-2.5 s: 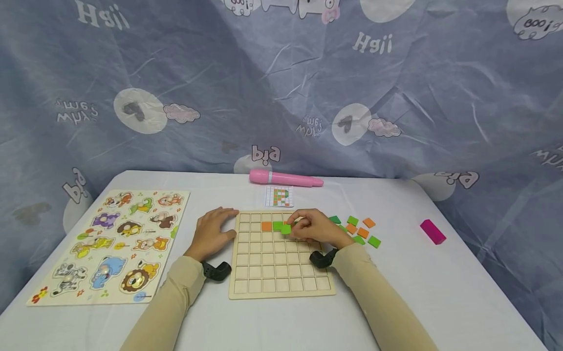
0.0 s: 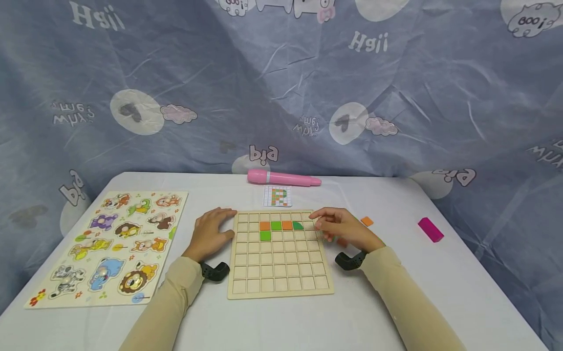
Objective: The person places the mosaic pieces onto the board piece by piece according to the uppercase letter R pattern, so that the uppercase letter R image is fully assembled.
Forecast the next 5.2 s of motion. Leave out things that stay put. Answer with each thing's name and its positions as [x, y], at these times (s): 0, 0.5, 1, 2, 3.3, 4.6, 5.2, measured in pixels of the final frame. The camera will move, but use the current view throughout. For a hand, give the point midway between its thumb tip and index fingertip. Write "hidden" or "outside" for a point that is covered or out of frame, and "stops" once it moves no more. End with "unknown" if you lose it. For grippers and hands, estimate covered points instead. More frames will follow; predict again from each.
orange square tile: [343, 241] [343, 241] [343, 241] [341, 243] [319, 239] [271, 247] [266, 247]
right hand: [320, 222] [344, 227] [351, 231] [350, 245] [329, 242] [281, 247] [275, 249]

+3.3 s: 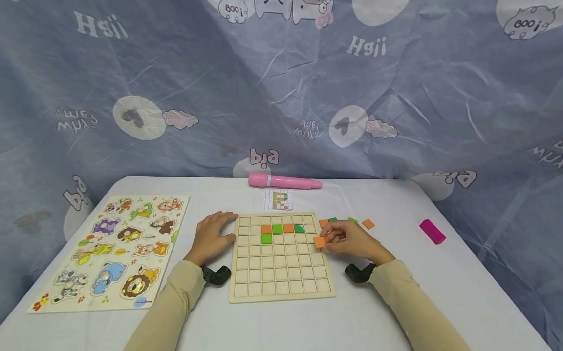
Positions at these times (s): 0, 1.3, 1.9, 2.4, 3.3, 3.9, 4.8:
orange square tile: [320, 242] [272, 249] stops
right hand: [330, 244] [282, 250] [276, 252] [277, 253] [295, 241] [338, 232] [340, 236]

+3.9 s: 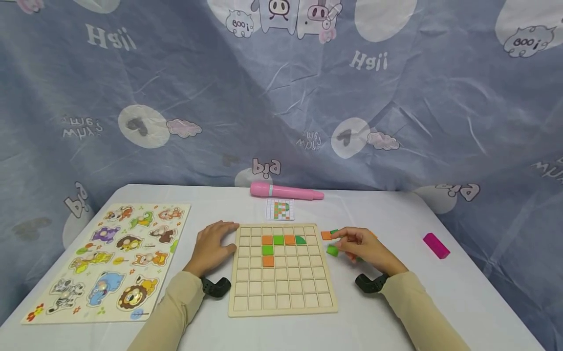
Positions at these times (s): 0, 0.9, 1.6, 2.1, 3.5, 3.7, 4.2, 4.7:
light green square tile: [333, 251] [333, 251] [331, 252] [331, 247] [295, 252] [291, 253] [281, 258] [280, 259]
right hand: [340, 243] [342, 248] [341, 254] [340, 250] [305, 254] [300, 256] [291, 261] [289, 261]

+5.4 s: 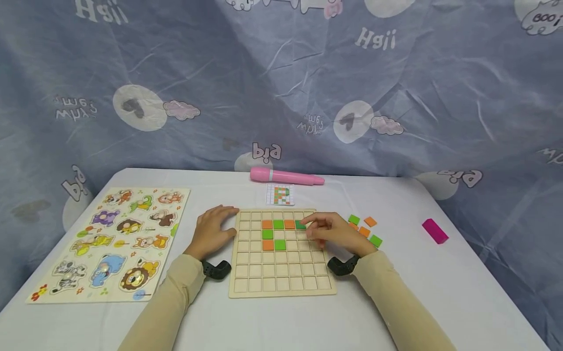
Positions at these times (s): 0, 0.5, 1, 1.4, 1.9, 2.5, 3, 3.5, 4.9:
orange square tile: [370, 221] [370, 221] [370, 221] [370, 221] [370, 221] [371, 221] [373, 215] [359, 213] [305, 235]
right hand: [311, 230] [352, 213] [394, 207] [394, 212] [384, 223] [381, 228] [383, 220] [368, 215] [315, 237]

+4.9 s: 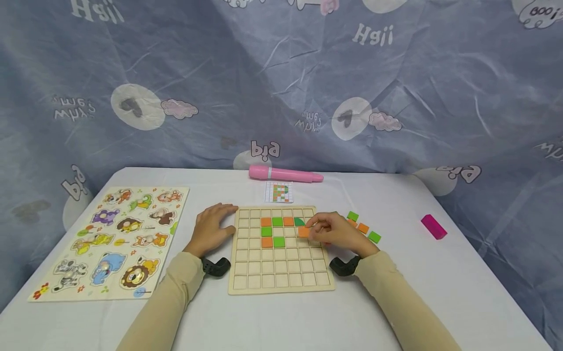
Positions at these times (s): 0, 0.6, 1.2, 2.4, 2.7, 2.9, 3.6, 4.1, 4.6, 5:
orange square tile: [304, 232] [292, 241] stops
dark green quarter-circle tile: [335, 215] [335, 215] [335, 215] [335, 215] [335, 215] [335, 215] [334, 214] [334, 213] [332, 206] [321, 217]
right hand: [314, 234] [302, 242] [301, 242] [356, 224] [360, 223] [357, 219] [343, 214] [343, 215] [341, 206] [330, 216]

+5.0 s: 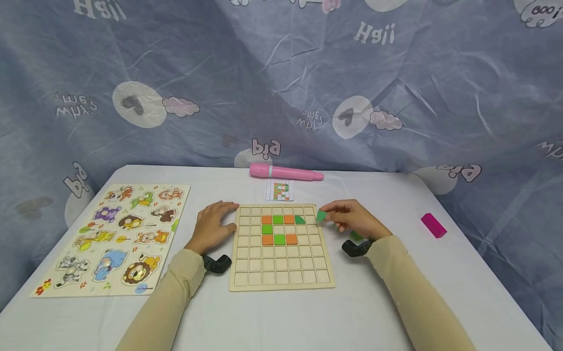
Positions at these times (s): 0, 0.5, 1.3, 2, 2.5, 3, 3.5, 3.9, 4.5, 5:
dark green quarter-circle tile: [321, 215] [308, 231] [302, 238] stops
right hand: [330, 215] [317, 229] [310, 236] [311, 237] [313, 231] [340, 223] [373, 224] [382, 226] [384, 237] [385, 240]

